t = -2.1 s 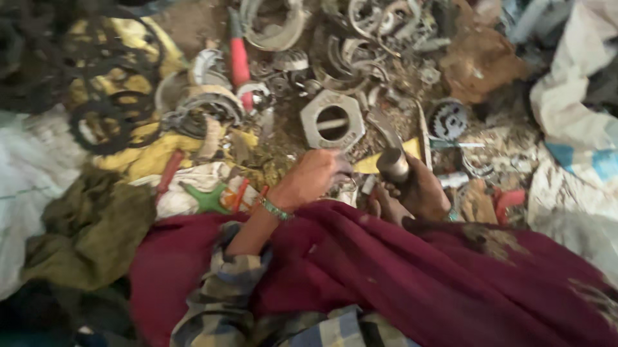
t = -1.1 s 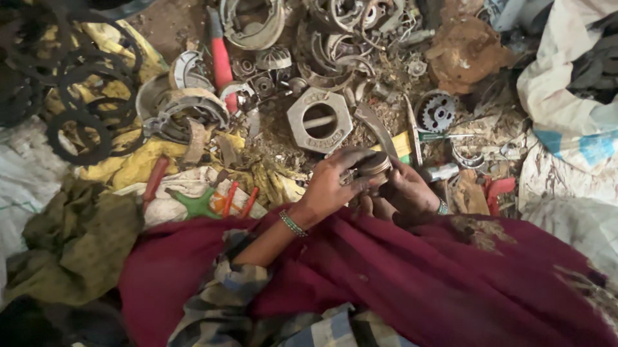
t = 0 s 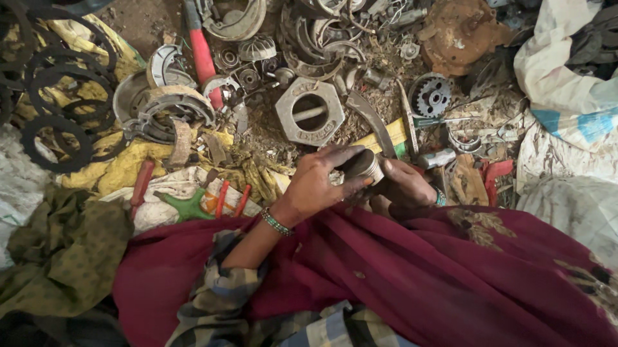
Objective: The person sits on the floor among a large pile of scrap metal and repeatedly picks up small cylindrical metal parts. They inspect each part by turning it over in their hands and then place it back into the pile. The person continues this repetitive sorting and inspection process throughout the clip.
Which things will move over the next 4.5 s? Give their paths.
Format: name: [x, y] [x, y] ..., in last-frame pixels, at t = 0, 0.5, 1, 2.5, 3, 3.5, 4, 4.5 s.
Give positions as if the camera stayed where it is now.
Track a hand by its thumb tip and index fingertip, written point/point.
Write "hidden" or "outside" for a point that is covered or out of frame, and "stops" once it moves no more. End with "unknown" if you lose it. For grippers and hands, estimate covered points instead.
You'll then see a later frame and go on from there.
small grooved metal piston: [364, 169] [373, 168] [373, 170] [370, 174] [358, 175] [368, 169] [370, 147] [360, 125]
left hand: [367, 183]/[359, 147] [366, 185]/[365, 152] [346, 181]/[385, 165] [347, 188]/[377, 166] [348, 196]/[354, 154] [343, 179]/[362, 155] [316, 154]/[327, 135] [302, 149]/[307, 131]
right hand: [392, 160]/[363, 165] [395, 155]/[365, 162] [378, 179]/[364, 178] [383, 166]/[374, 173] [358, 195]/[357, 156] [359, 190]/[362, 154] [364, 163]/[369, 132] [351, 142]/[367, 105]

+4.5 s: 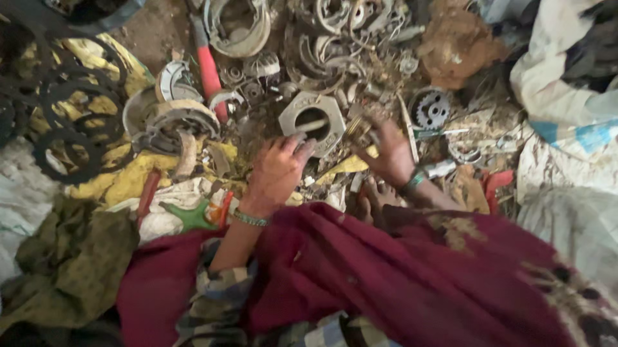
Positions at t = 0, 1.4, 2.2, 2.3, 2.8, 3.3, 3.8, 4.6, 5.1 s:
small grooved metal piston: [361, 131] [373, 171] [374, 161] [375, 161] stops
left hand: [306, 154]/[310, 137] [365, 194]/[374, 158] [360, 179]/[358, 167] [361, 177]/[358, 166] [363, 180]/[361, 164] [359, 175]/[356, 162] [358, 178]/[357, 164] [366, 176]/[359, 165] [366, 173]/[357, 152]
right hand: [353, 148]/[368, 112] [398, 169]/[364, 159] [396, 165]/[362, 157] [396, 166]/[363, 156] [395, 165]/[366, 154] [399, 161]/[367, 158] [391, 171]/[368, 151] [389, 172]/[375, 143] [366, 185]/[388, 138]

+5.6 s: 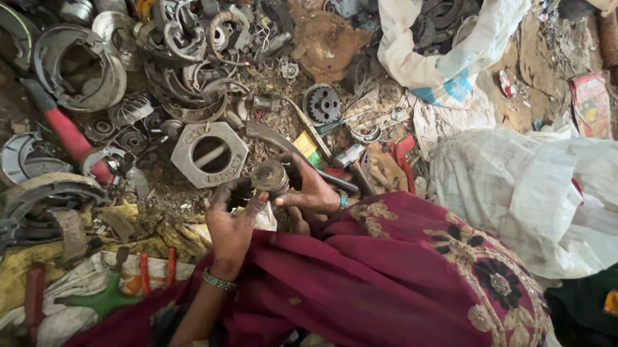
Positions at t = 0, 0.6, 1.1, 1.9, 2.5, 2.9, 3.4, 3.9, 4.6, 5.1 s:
small grooved metal piston: [270, 179] [272, 178] [269, 177] [269, 178] [287, 194] [278, 190] [279, 190] [274, 191] [283, 193] [277, 187]
left hand: [264, 194]/[250, 186] [268, 192]/[250, 180] [263, 192]/[246, 175] [262, 192]/[246, 183] [286, 220]/[276, 178] [282, 212]/[265, 174] [283, 211]/[269, 175] [280, 207]/[262, 181] [280, 210]/[270, 178] [272, 205]/[272, 184]
right hand: [277, 206]/[274, 159] [279, 203]/[277, 151] [281, 188]/[267, 164] [282, 182]/[267, 163] [295, 172]/[278, 187] [292, 170]/[277, 188] [292, 167]/[281, 187] [288, 178]/[277, 173] [289, 170]/[275, 178] [287, 169]/[274, 173]

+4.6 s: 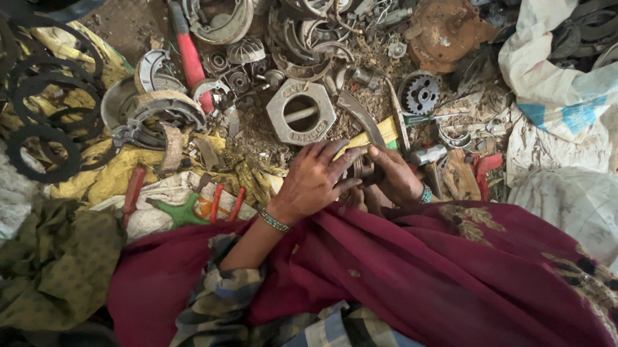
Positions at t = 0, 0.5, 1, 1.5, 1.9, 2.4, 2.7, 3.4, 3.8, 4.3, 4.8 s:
small grooved metal piston: [363, 168] [360, 160] [359, 159] [362, 153] [356, 159] [366, 141] [369, 145] [350, 147] [370, 126] [343, 146] [346, 156]
thin dark piston ring: hidden hidden hidden [331, 158] [318, 149] [321, 148] [315, 151] hidden hidden hidden hidden
left hand: [357, 183]/[359, 149] [351, 176]/[359, 156] [354, 178]/[353, 154] [341, 164]/[336, 145] [323, 146]/[327, 137] [330, 152]/[333, 142] [311, 159]/[315, 159] [181, 93]/[108, 56] [237, 109]/[212, 80] [339, 175]/[335, 126] [345, 176]/[339, 131]
right hand: [376, 148]/[357, 151] [375, 146]/[358, 146] [371, 149]/[357, 143] [384, 148]/[362, 138] [368, 162]/[357, 142] [382, 138]/[368, 129] [389, 146]/[374, 130] [361, 148]/[349, 133] [359, 133]/[388, 109] [365, 139]/[349, 128] [368, 144]/[345, 146]

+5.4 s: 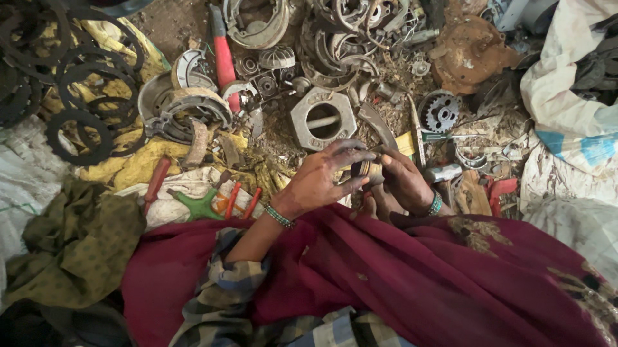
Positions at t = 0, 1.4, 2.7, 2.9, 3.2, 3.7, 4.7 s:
small grooved metal piston: [367, 172] [367, 167] [363, 171] [362, 172] [360, 170] [379, 161] [376, 158]
left hand: [366, 185]/[373, 156] [351, 176]/[359, 159] [347, 185]/[362, 153] [344, 187]/[359, 153] [345, 190]/[361, 151] [364, 180]/[377, 142] [365, 169]/[364, 143]
right hand: [387, 157]/[371, 151] [375, 156]/[367, 154] [371, 169]/[364, 168] [370, 169]/[363, 167] [376, 186]/[368, 166] [388, 175]/[396, 144] [379, 175]/[383, 146]

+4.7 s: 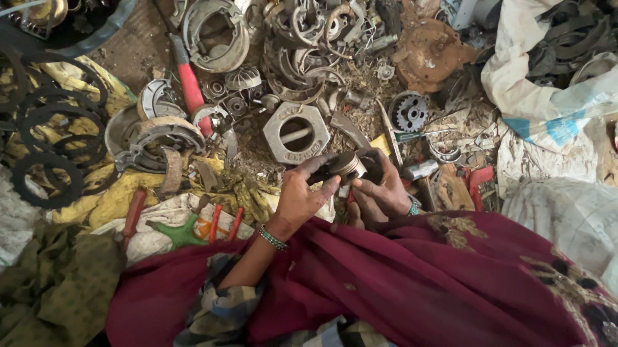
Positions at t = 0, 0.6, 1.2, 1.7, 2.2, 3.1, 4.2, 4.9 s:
small grooved metal piston: [349, 168] [347, 173] [341, 182] [340, 179] [352, 176] [328, 194] [325, 198] [520, 124]
thin dark piston ring: hidden [321, 168] [312, 169] [316, 172] [314, 173] [307, 169] [298, 162] [292, 159]
left hand: [339, 180]/[335, 154] [323, 176]/[333, 152] [323, 167]/[327, 159] [327, 172]/[331, 162] [322, 175]/[324, 166] [320, 170]/[316, 159] [312, 162]/[308, 152] [306, 159]/[300, 148]
right hand: [355, 183]/[355, 155] [362, 185]/[357, 155] [345, 201]/[350, 162] [342, 198]/[350, 159] [360, 199]/[357, 169] [336, 198]/[329, 186] [335, 190]/[333, 187] [526, 106]/[510, 109]

